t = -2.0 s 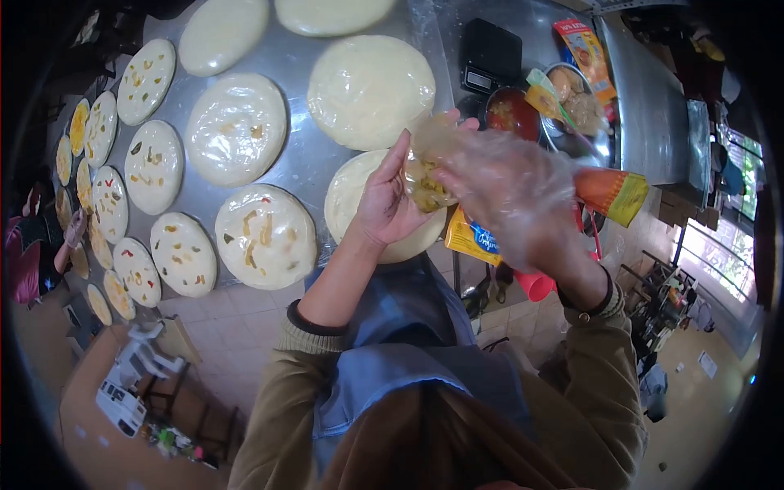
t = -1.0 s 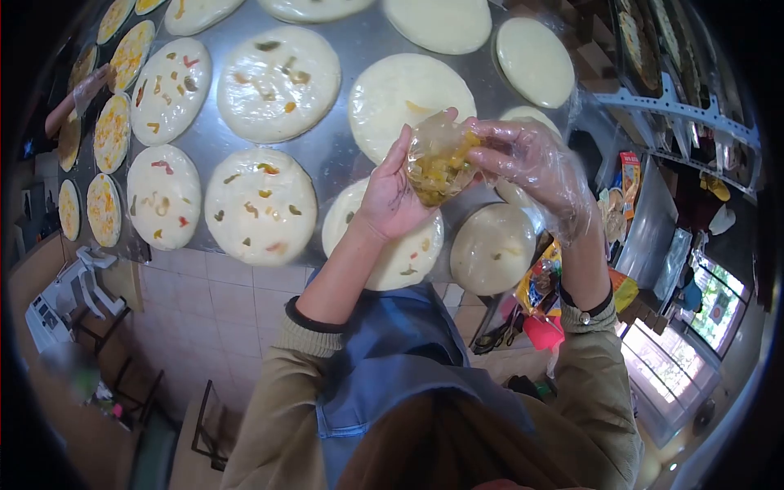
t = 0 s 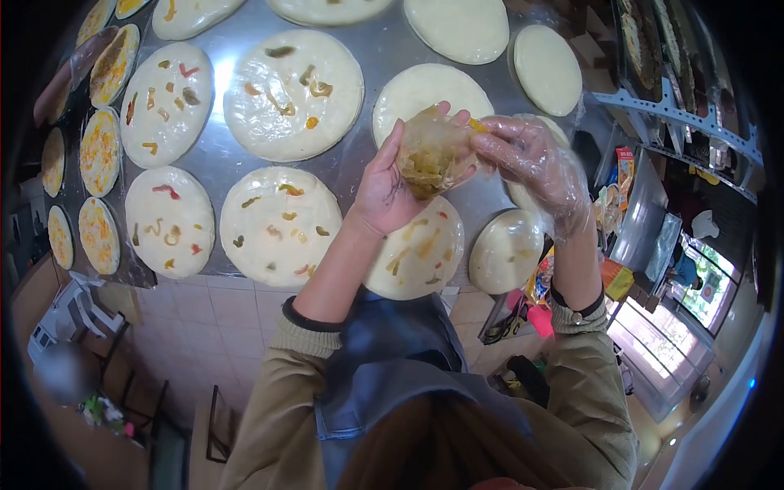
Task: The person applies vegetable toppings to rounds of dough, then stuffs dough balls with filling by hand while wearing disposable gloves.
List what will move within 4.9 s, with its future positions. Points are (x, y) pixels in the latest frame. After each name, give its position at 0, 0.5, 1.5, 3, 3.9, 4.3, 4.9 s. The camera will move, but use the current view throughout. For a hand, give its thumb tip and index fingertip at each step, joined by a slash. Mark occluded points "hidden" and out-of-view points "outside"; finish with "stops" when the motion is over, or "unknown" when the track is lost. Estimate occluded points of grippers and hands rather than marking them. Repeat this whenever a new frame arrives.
clear plastic bag of sliced peppers: (432, 157) (412, 182) (395, 177) (398, 179) (415, 171) (410, 174) (403, 179)
small yellow-green pepper piece: (478, 125) (493, 91) (425, 90) stops
left hand: (397, 119)/(445, 106) (382, 150)/(428, 136) (357, 142)/(403, 119) (364, 154)/(401, 128) (385, 146)/(427, 120) unknown
right hand: (477, 138)/(461, 147) (499, 96)/(486, 98) (423, 160)/(426, 143) (482, 100)/(484, 97) (451, 216)/(433, 189) (435, 189)/(427, 172) (426, 190)/(421, 172)

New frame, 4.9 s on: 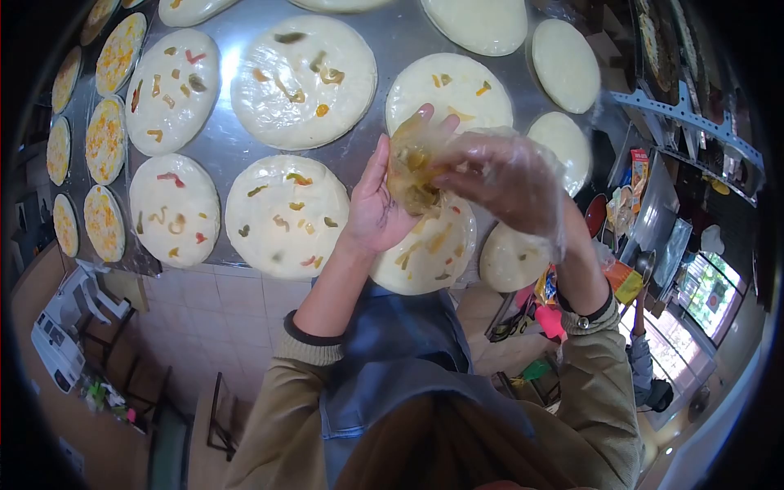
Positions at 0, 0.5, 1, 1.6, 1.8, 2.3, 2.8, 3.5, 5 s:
clear plastic bag of sliced peppers: (416, 171) (399, 168) (392, 174) (384, 182) (397, 187) (405, 181) (385, 183) (411, 180) (434, 170)
short olive-green pepper piece: hidden (460, 125) (419, 116) stops
small red pepper piece: hidden hidden hidden hidden hidden (412, 194) (488, 155) (472, 146) (472, 146)
left hand: (381, 133)/(429, 109) (360, 138)/(404, 113) unknown
right hand: (441, 183)/(437, 165) (461, 126)/(456, 126) (446, 157)/(438, 140) (485, 174)/(479, 154) (433, 207)/(419, 192) (416, 200)/(413, 185) (493, 158)/(491, 157) (469, 215)/(449, 186) (466, 171)/(449, 163)

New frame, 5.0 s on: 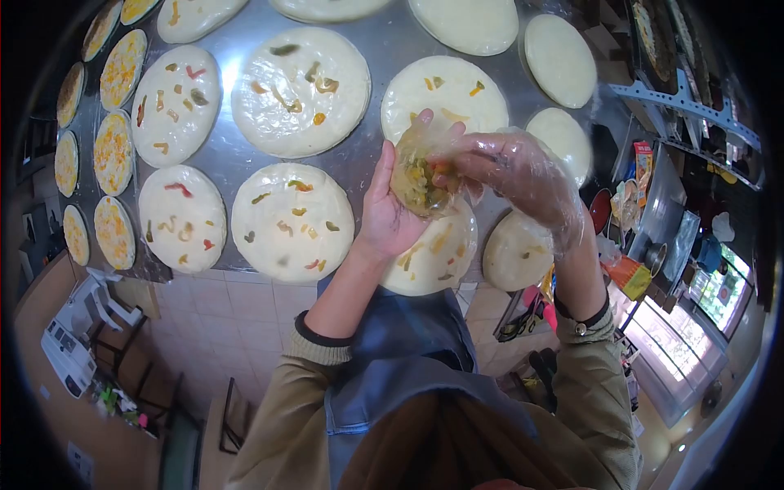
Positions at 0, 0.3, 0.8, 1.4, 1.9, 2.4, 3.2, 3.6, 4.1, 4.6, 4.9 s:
clear plastic bag of sliced peppers: (425, 171) (420, 170) (409, 169) (328, 192) (290, 196) (285, 189) (301, 183) (308, 181) (309, 165) (344, 126) (431, 160)
small red pepper piece: (439, 167) (431, 170) (480, 118) outside outside stops
left hand: (385, 139)/(430, 113) (387, 136)/(431, 113) (375, 140)/(415, 115) (285, 172)/(322, 133) (251, 179)/(284, 139) (243, 173)/(283, 133) (258, 165)/(294, 125) (266, 159)/(301, 120) (262, 147)/(297, 105) (295, 100)/(343, 61) unknown
right hand: (454, 171)/(438, 164) (441, 178)/(433, 165) (494, 119)/(474, 116) outside outside outside outside outside outside (395, 136)/(377, 116) (413, 147)/(400, 118)

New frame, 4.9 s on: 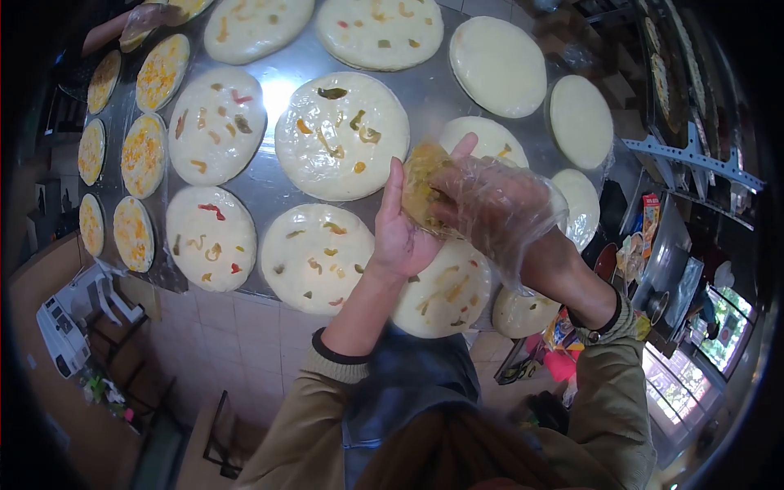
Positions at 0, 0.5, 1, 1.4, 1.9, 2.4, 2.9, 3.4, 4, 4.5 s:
clear plastic bag of sliced peppers: (465, 227) (552, 282) (600, 316) (612, 332) (608, 328) (587, 292) (520, 222) (431, 248) (499, 285) (544, 312)
right hand: (455, 218)/(446, 191) (536, 275)/(543, 255) (622, 336)/(616, 319) (625, 345)/(625, 331) (626, 342)/(626, 333) (611, 306)/(603, 300) (555, 230)/(544, 222) (493, 190)/(486, 184) (538, 315)/(537, 303) (560, 348)/(558, 331)

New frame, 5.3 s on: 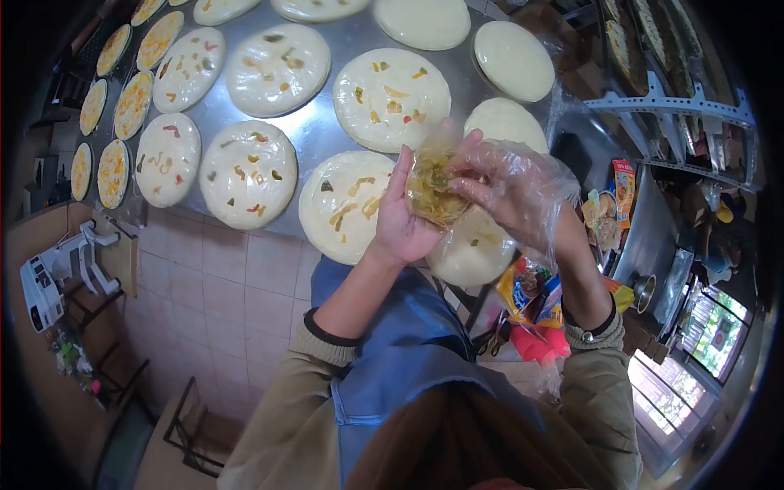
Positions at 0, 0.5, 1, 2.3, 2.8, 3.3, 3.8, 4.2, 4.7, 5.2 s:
clear plastic bag of sliced peppers: (439, 181) (405, 155) (423, 148) (403, 140) (381, 119) (356, 97) (389, 107) (391, 73) (384, 38) (357, 30)
curled dark green pepper slice: hidden hidden (428, 123) (446, 63) (455, 19) stops
short yellow pepper slice: hidden hidden hidden hidden hidden hidden hidden (399, 51) (393, 5) (418, 0)
left hand: (402, 144)/(458, 127) (369, 119)/(415, 97) (393, 119)/(432, 101) (375, 117)/(407, 100) unknown
right hand: (461, 186)/(458, 170) (415, 145)/(420, 137) (437, 145)/(439, 132) (451, 62)/(453, 71) (458, 19)/(461, 18) (382, 79)/(377, 64) (404, 93)/(406, 83) (404, 50)/(407, 48) (400, 3)/(402, 12) outside

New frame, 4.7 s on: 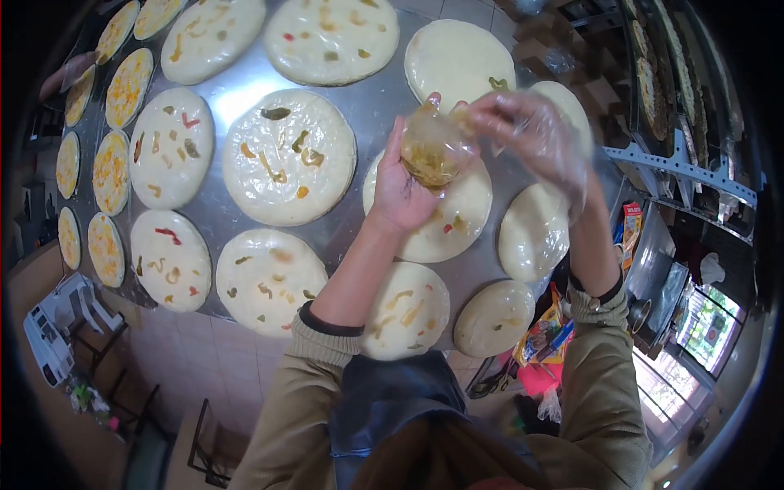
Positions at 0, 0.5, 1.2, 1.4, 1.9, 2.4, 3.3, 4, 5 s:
clear plastic bag of sliced peppers: (436, 148) (401, 134) (408, 152) (409, 155) (422, 148) (414, 145) (417, 148) (427, 160) (414, 153)
short yellow pepper slice: (459, 114) (462, 58) stops
thin pale green pepper strip: hidden hidden hidden hidden (444, 131) (484, 37) (481, 52) stops
left hand: (399, 120)/(436, 96) (368, 104)/(407, 81) (373, 122)/(429, 103) (375, 123)/(430, 103) (379, 113)/(433, 92) (376, 112)/(423, 90) (389, 112)/(443, 92) (383, 124)/(434, 101) (374, 122)/(420, 100)
right hand: (475, 121)/(470, 124) (471, 57)/(475, 51) (439, 166)/(420, 145) (439, 163)/(421, 141) (460, 146)/(453, 128) (495, 35)/(496, 27) (449, 179)/(434, 140) (452, 156)/(450, 138) (476, 88)/(464, 83)

